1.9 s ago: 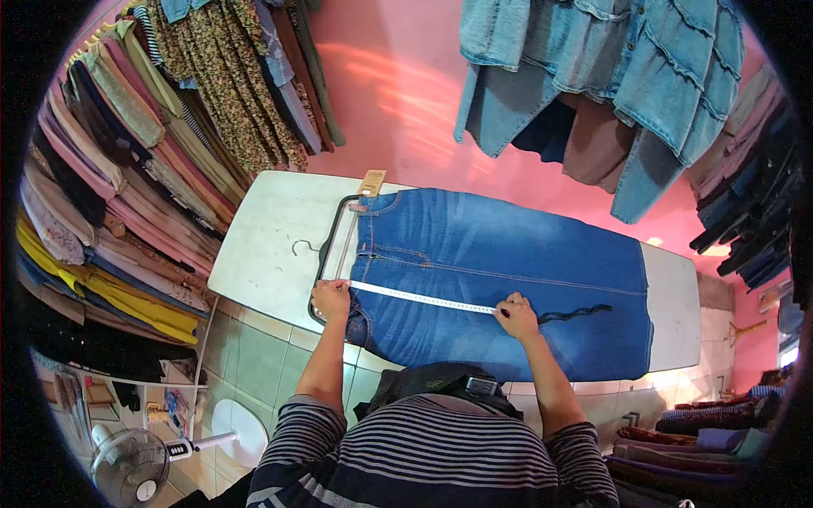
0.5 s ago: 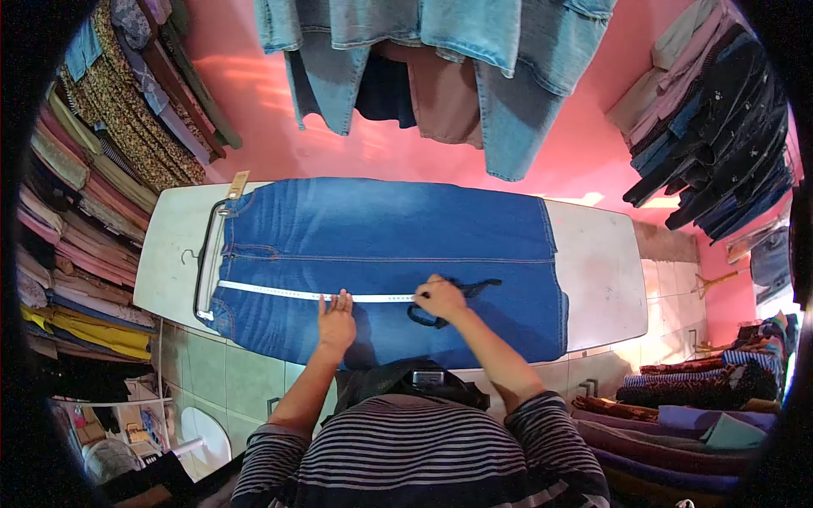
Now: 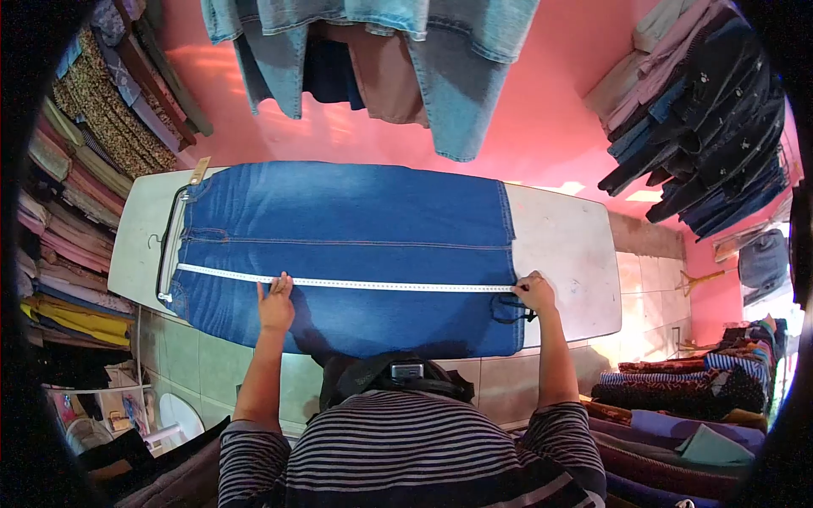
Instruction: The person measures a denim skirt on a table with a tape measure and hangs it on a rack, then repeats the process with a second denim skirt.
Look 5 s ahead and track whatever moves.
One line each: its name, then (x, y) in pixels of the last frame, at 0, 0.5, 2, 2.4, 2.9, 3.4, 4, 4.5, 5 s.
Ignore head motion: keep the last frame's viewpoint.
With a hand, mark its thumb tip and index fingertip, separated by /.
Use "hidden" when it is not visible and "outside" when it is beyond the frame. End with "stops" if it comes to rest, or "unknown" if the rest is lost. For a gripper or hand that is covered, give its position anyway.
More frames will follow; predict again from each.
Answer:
blue denim skirt on hanger: (353, 254) (353, 254) (353, 254) (353, 254) (353, 254) (337, 249) (337, 256) (337, 280) (368, 348)
retractable tape measure with black strap: (523, 287) (567, 272) (512, 291) (550, 290) (555, 296) stops
left hand: (285, 300)/(288, 277) (282, 302)/(288, 278) (281, 307)/(268, 278) (283, 306)/(272, 281) (286, 306)/(277, 284) (177, 280)/(163, 273) (174, 275)/(164, 275) (166, 282)/(150, 272) (297, 344)/(268, 329)
right hand: (512, 290)/(517, 289) (557, 271)/(561, 270) (493, 300)/(520, 259) (548, 284)/(558, 280) (463, 288)/(493, 270) (437, 301)/(451, 281) (397, 386)/(404, 371) (377, 430)/(387, 428) (445, 465)/(494, 491)

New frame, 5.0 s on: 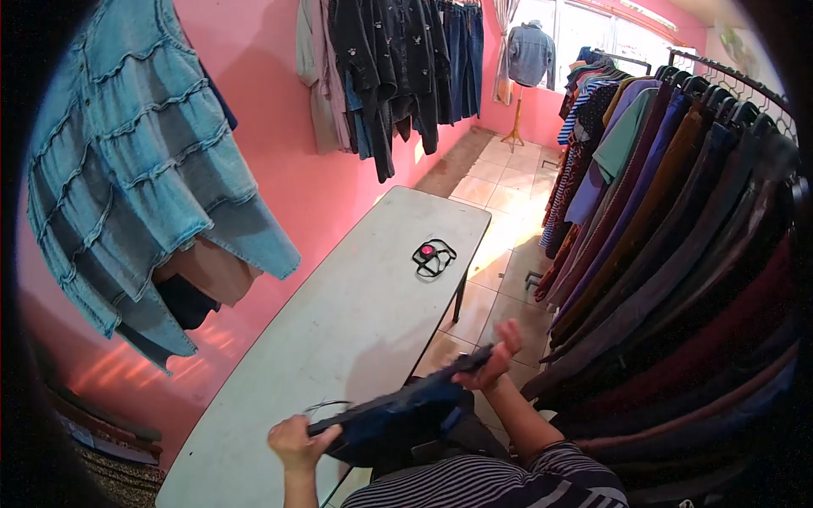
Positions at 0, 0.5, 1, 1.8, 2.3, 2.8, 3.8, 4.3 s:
blue denim skirt on hanger: (400, 419) (469, 347) (515, 274) (510, 214) (494, 186) (501, 161) (503, 135) (501, 119)
left hand: (327, 421)/(303, 428) (455, 297)/(439, 284) (424, 281)/(406, 275) (479, 205)/(467, 200) (483, 150)/(476, 144) (472, 122)/(463, 118) (492, 73)/(489, 76) (485, 66)/(483, 68)
right hand: (462, 359)/(500, 328) (515, 250)/(527, 252) (551, 162)/(557, 167) (533, 112)/(537, 117) (517, 101)/(524, 103) (513, 90)/(521, 92) (519, 77)/(519, 74) (515, 69)/(513, 67)

